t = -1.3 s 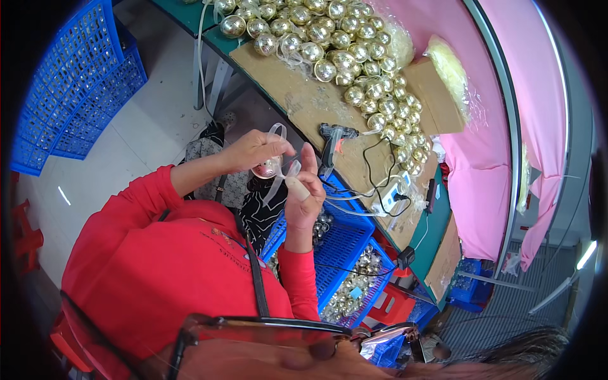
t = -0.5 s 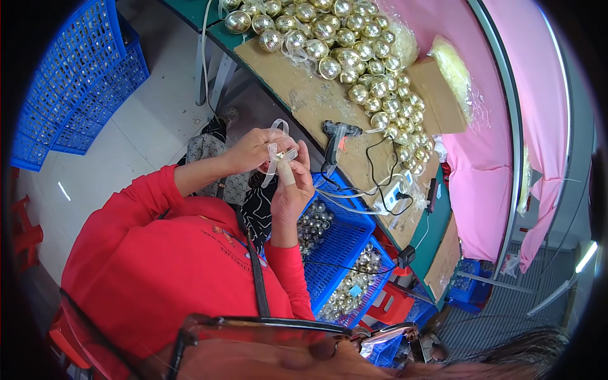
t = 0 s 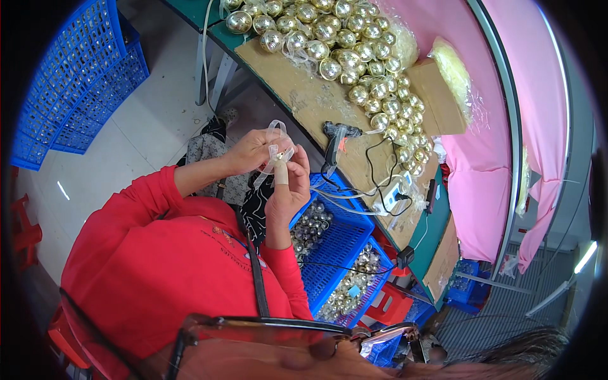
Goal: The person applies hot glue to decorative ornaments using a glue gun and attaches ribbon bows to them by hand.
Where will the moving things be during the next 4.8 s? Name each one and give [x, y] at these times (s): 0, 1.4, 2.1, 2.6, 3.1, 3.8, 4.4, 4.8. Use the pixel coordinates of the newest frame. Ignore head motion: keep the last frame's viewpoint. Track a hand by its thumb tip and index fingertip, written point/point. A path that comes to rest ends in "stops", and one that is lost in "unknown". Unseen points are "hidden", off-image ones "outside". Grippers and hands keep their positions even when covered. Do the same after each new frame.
gold ball ornament: [272, 161] [267, 163] [276, 157] [275, 164] [340, 250] hidden hidden hidden
sheer white ribbon bow: [278, 159] [273, 160] [282, 160] [279, 162] [343, 247] hidden hidden hidden
left hand: [284, 142]/[288, 152] [262, 163]/[294, 137] [274, 168]/[297, 134] [273, 162]/[291, 130] [283, 148]/[296, 140] [269, 137]/[277, 128] [272, 127]/[278, 117] [309, 122]/[315, 95]
right hand: [277, 166]/[284, 163] [287, 163]/[285, 141] [258, 170]/[291, 148] [259, 168]/[286, 149] [332, 244]/[344, 245] [351, 106]/[367, 92] [357, 102]/[361, 95] [362, 111]/[351, 106]

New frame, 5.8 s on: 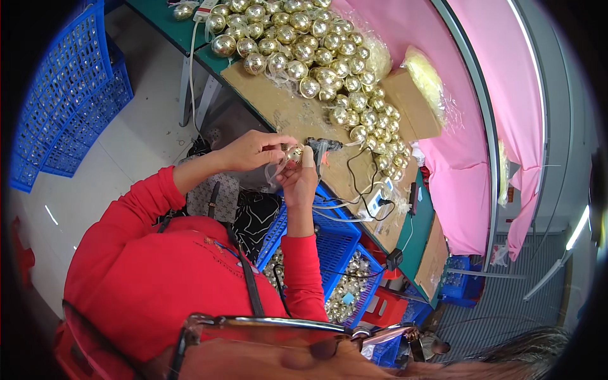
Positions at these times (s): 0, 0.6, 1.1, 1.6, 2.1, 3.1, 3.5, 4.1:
gold ball ornament: [294, 155] [281, 164] [279, 166] [276, 166] [286, 167] [267, 166] [263, 163] [266, 154]
gray hot glue gun: [320, 151] [320, 151] [320, 151] [320, 151] [320, 151] [320, 151] [318, 151] [347, 160]
left hand: [281, 155]/[294, 142] [274, 136]/[285, 131] [271, 132]/[281, 128] [268, 128]/[277, 124] [262, 162]/[271, 142] [271, 146]/[282, 153] [269, 146]/[277, 151] [272, 136]/[280, 144]
right hand: [309, 151]/[297, 148] [294, 161]/[289, 151] [286, 170]/[285, 153] [273, 173]/[281, 154] [292, 169]/[290, 158] [283, 171]/[281, 158] [314, 159]/[330, 161] [348, 170]/[339, 159]

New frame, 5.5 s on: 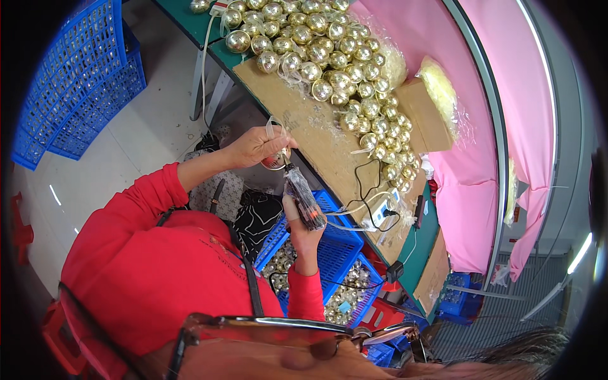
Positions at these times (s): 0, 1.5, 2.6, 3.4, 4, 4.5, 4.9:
gold ball ornament: [275, 156] [273, 161] [271, 152] [273, 148] [299, 152] [309, 153] [311, 153]
gray hot glue gun: [301, 196] [298, 201] [323, 192] [332, 148] stops
left hand: [285, 140]/[291, 147] [282, 144]/[290, 152] [274, 137]/[284, 140] [278, 131]/[281, 140] [305, 135]/[305, 142] [315, 136]/[315, 145] [317, 137]/[317, 145]
right hand: [286, 201]/[291, 194] [283, 205]/[289, 200] [305, 194]/[313, 192] [398, 211]/[403, 209] [400, 232]/[402, 232] [390, 239]/[388, 243] [407, 230]/[410, 230]

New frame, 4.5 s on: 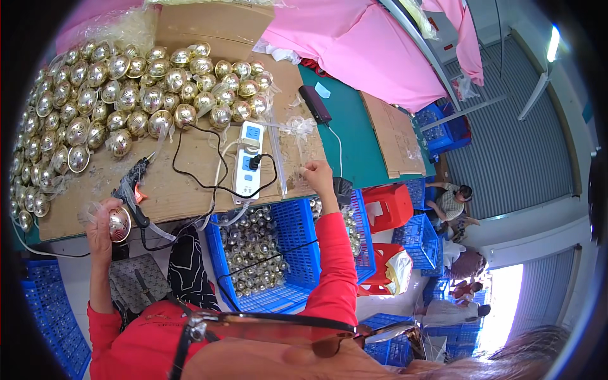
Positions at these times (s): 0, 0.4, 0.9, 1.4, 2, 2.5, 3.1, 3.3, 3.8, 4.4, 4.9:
gold ball ornament: [117, 224] [116, 226] [113, 220] [113, 212] [110, 216] [107, 219] [100, 212] [112, 215] [111, 267] [90, 299] [91, 312]
sheer white ribbon bow: hidden hidden hidden hidden [306, 136] [301, 107] [301, 99] [283, 104] [131, 216] [100, 261] [102, 271]
left hand: [101, 211]/[115, 208] [101, 212]/[115, 208] [97, 208]/[111, 205] [98, 199]/[111, 197] [94, 204]/[109, 201] [92, 206]/[105, 203] [84, 201]/[97, 198] [98, 203]/[112, 198] [93, 249]/[115, 236] [71, 286]/[87, 271] [70, 299]/[87, 285]
right hand: [301, 168]/[305, 171] [311, 142]/[317, 137] [318, 122]/[331, 117] [292, 134]/[292, 118] [309, 138]/[314, 134] [305, 107]/[311, 107] [309, 104]/[309, 101] [285, 107]/[282, 104] [134, 218]/[128, 214] [112, 271]/[100, 250] [107, 278]/[100, 266]

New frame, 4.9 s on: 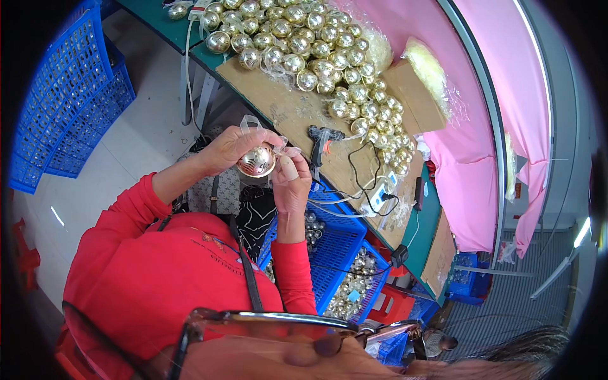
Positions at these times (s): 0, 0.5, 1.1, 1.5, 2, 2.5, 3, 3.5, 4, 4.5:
gold ball ornament: [256, 160] [257, 160] [254, 168] [252, 172] [252, 174] [254, 176] [252, 177] [249, 170] [260, 165] [263, 164]
sheer white ribbon bow: [286, 154] [284, 183] [263, 172] [260, 170] [260, 168] [260, 168] [258, 171] [258, 168] [264, 161] [266, 160]
left hand: [262, 132]/[279, 146] [263, 138]/[275, 147] [267, 149]/[277, 158] [267, 152]/[276, 161] [266, 154]/[272, 162] [263, 157]/[276, 166] [252, 183]/[280, 156] [243, 174]/[274, 129] [250, 170]/[274, 124] [255, 168]/[268, 120]
right hand: [285, 160]/[288, 150] [290, 186]/[298, 174] [268, 176]/[271, 164] [264, 174]/[269, 161] [264, 173]/[280, 153] [263, 175]/[286, 146] [264, 173]/[290, 141] [255, 186]/[279, 143] [244, 179]/[281, 145] [246, 176]/[287, 147]

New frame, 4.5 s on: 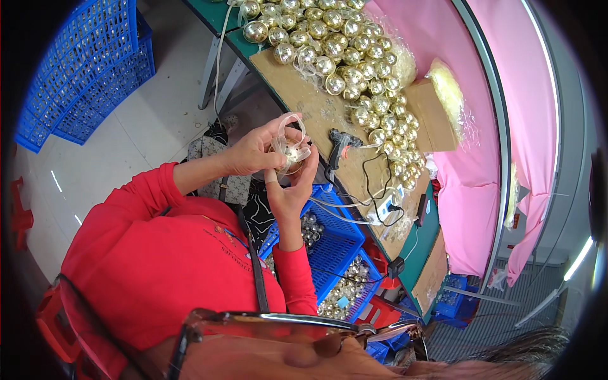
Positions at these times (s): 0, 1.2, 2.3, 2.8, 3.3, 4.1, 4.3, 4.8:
gold ball ornament: [288, 158] [286, 162] [278, 162] [295, 186] [319, 267] hidden hidden hidden
sheer white ribbon bow: [292, 154] [291, 159] [284, 163] [300, 188] hidden hidden hidden hidden
left hand: [281, 160]/[299, 116] [284, 161]/[292, 118] [279, 180]/[290, 126] [283, 201]/[308, 148] [292, 174]/[292, 180] [327, 133]/[326, 120] [329, 133]/[329, 121] [332, 131]/[335, 123]
right hand: [269, 166]/[313, 145] [296, 163]/[307, 145] [291, 168]/[299, 147] [300, 190]/[312, 171] [333, 275]/[331, 276] [385, 226]/[386, 228] [389, 237]/[389, 239] [387, 252]/[386, 259]

